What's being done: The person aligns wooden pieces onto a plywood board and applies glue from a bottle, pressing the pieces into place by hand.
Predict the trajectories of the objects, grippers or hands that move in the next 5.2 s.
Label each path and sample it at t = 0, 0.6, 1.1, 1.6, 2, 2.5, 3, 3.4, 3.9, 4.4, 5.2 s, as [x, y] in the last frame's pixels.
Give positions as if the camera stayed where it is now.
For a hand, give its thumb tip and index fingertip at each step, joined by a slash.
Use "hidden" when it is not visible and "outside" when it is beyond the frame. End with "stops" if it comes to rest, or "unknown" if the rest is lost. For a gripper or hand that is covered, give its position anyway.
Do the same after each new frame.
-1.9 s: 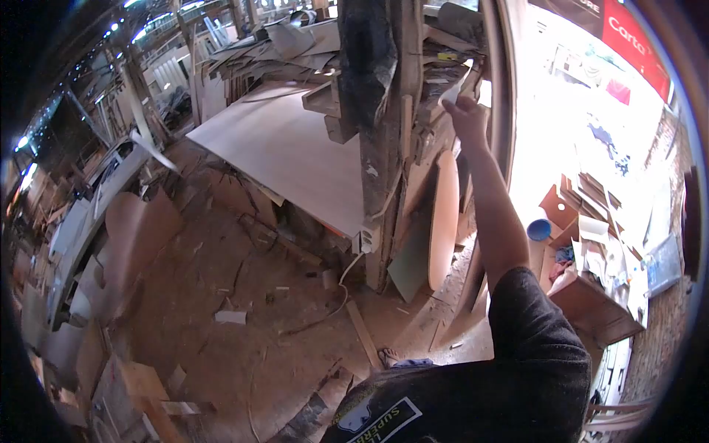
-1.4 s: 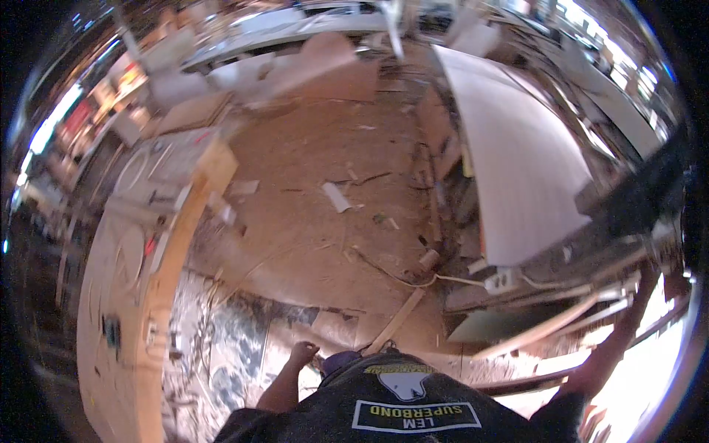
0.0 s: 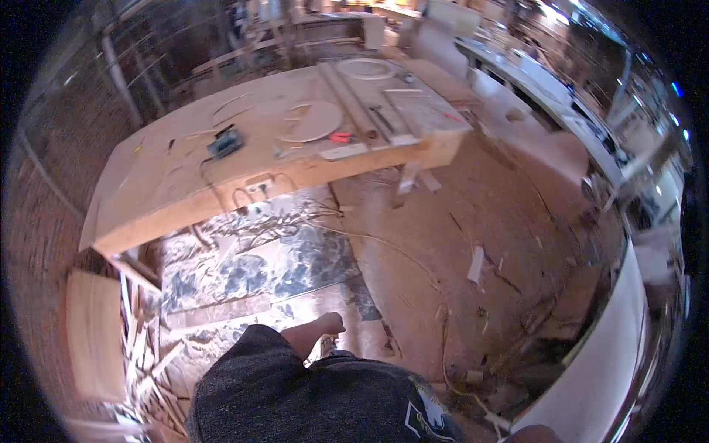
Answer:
round plywood panel with cutouts: [310, 122] [310, 122] [310, 122] [310, 122] [310, 122] [308, 120] [309, 113] [267, 97] [176, 169] [153, 191] [156, 189]

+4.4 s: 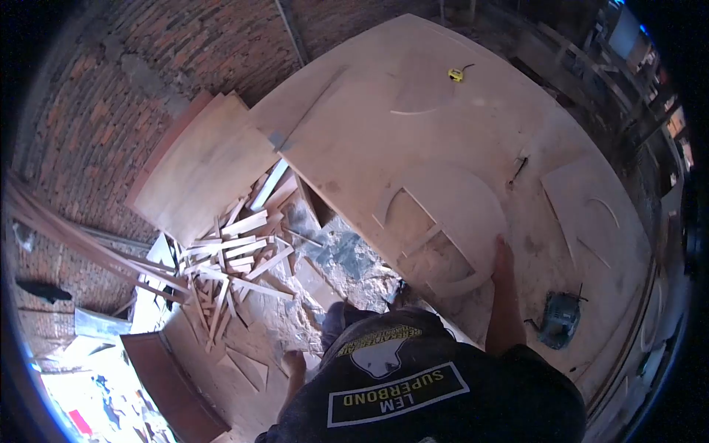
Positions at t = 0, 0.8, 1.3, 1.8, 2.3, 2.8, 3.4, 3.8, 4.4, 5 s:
round plywood panel with cutouts: [446, 227] [449, 220] [449, 220] [449, 220] [449, 220] [449, 220] [449, 220] [447, 219] [449, 220] [466, 206]
half-round plywood piece: [421, 89] [418, 98] [426, 87] [406, 83] [410, 92] stops
half-round plywood piece: [598, 230] [598, 230] [598, 230] [598, 230] [598, 230] [601, 211] [601, 218] [602, 245] [608, 251] [621, 276]
rectangular plywood sheet: [582, 213] [582, 213] [582, 213] [582, 213] [582, 198] [589, 174] [598, 174] stops
left hand: [299, 350]/[299, 353] [408, 120]/[403, 94] [422, 113]/[414, 90] [385, 112]/[379, 92] [374, 204]/[365, 185] [367, 228]/[357, 214] [401, 235]/[386, 217] [401, 223]/[379, 211] [393, 210]/[380, 211] [411, 192]/[399, 190]
right hand: [500, 235]/[495, 235] [443, 328]/[454, 335] [344, 350]/[346, 358] [434, 334]/[437, 340] [571, 244]/[581, 247] [568, 209]/[580, 213] [564, 238]/[573, 237] [574, 255]/[591, 259] [586, 267]/[592, 268] [612, 331]/[614, 327]

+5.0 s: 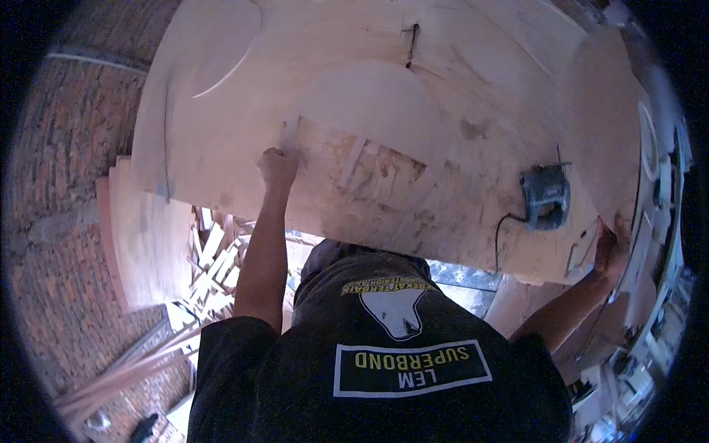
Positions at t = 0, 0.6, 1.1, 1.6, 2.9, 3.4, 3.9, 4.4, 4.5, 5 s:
half-round plywood piece: [604, 124] [332, 222] [340, 217] [343, 211] [351, 214] [347, 214] [347, 210] [339, 209] stops
left hand: [293, 154]/[281, 160] [248, 164]/[258, 161] [281, 180]/[271, 163] [285, 171]/[272, 157] [332, 213]/[364, 154] [335, 212]/[366, 152] [336, 211]/[364, 153] [337, 211]/[365, 153] [337, 211]/[365, 153] [282, 166]/[271, 139]
right hand: [615, 218]/[617, 205] [406, 250]/[403, 239] [405, 232]/[420, 228] [411, 226]/[427, 221] [334, 254]/[368, 226] [338, 252]/[368, 224] [325, 253]/[354, 217] [326, 241]/[349, 211] [325, 243]/[350, 212] [362, 247]/[394, 229]

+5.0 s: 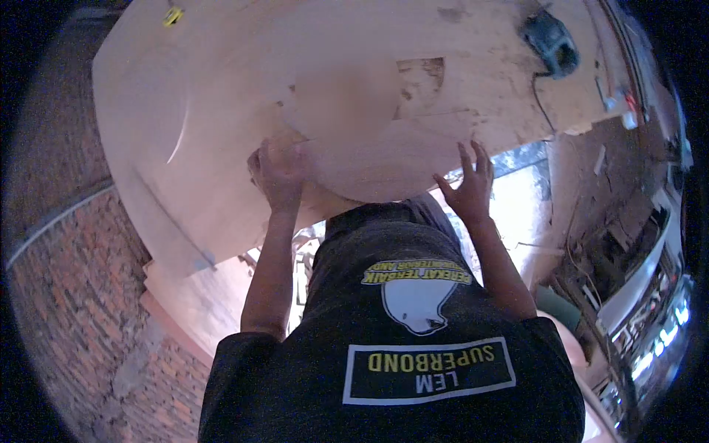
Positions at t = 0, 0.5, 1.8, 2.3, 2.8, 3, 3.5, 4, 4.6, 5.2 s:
left hand: [303, 154]/[272, 137] [312, 167]/[300, 158] [347, 194]/[339, 188] [321, 170]/[311, 185] [315, 159]/[294, 161] [316, 154]/[290, 155] [311, 152]/[289, 153] [310, 149]/[283, 145] [371, 103]/[370, 45] [373, 123]/[373, 51]
right hand: [434, 179]/[454, 143] [370, 211]/[349, 163] [443, 192]/[435, 183] [421, 180]/[417, 188] [424, 177]/[419, 188] [426, 178]/[422, 189] [441, 167]/[437, 181] [436, 168]/[436, 183] [391, 211]/[395, 171] [392, 204]/[392, 167]

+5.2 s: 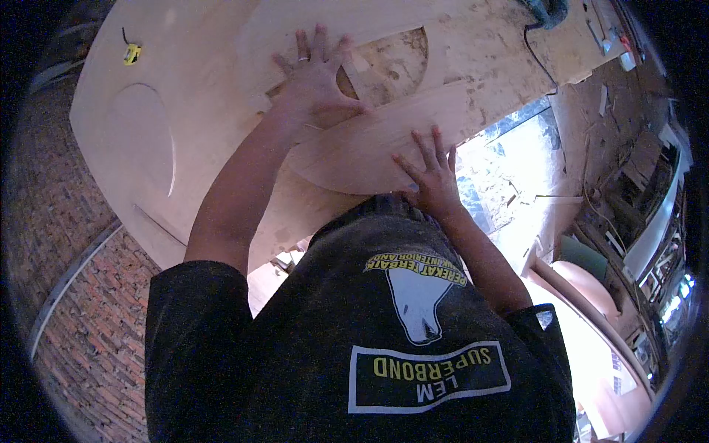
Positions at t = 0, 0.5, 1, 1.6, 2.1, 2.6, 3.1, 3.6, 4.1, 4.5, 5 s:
half-round plywood piece: [380, 144] [383, 143] [384, 142] [393, 135] stops
left hand: [363, 112]/[345, 36] [375, 117]/[346, 34] [375, 115]/[346, 33] [375, 109]/[346, 36] [357, 112]/[337, 39] [367, 113]/[342, 38] [362, 97]/[329, 26] [390, 252]/[379, 251] [399, 257]/[385, 250] [445, 254]/[431, 247] [481, 262]/[469, 254]
right hand: [400, 192]/[393, 154] [398, 195]/[397, 157] [410, 194]/[407, 145] [413, 170]/[407, 120] [514, 94]/[516, 75] [587, 61]/[586, 56] [570, 103]/[570, 95] [511, 235]/[514, 235] [531, 220]/[532, 213] [521, 268]/[521, 269] [528, 279]/[529, 277]

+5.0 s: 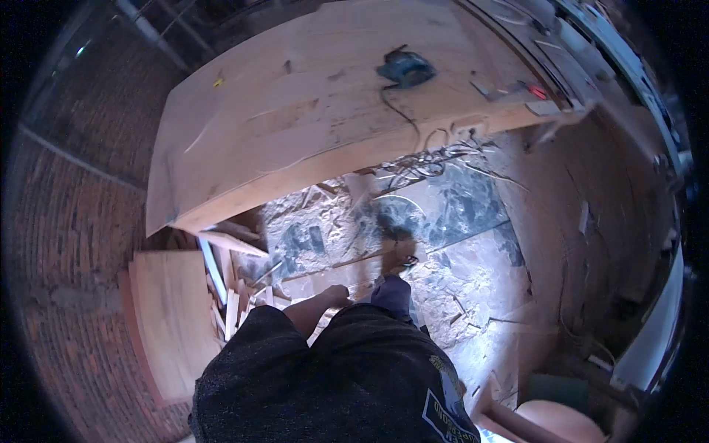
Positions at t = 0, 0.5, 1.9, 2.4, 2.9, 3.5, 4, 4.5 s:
strip of white tape: hidden hidden hidden hidden hidden hidden [657, 301] [551, 125]
left hand: [353, 305]/[345, 298] [430, 245]/[428, 241] [551, 308]/[548, 305] [584, 282]/[585, 279] [525, 348]/[514, 346] [504, 355]/[493, 348] [405, 366]/[392, 364] [373, 343]/[368, 344]
right hand: [443, 381]/[447, 381] [438, 390]/[435, 393] unknown

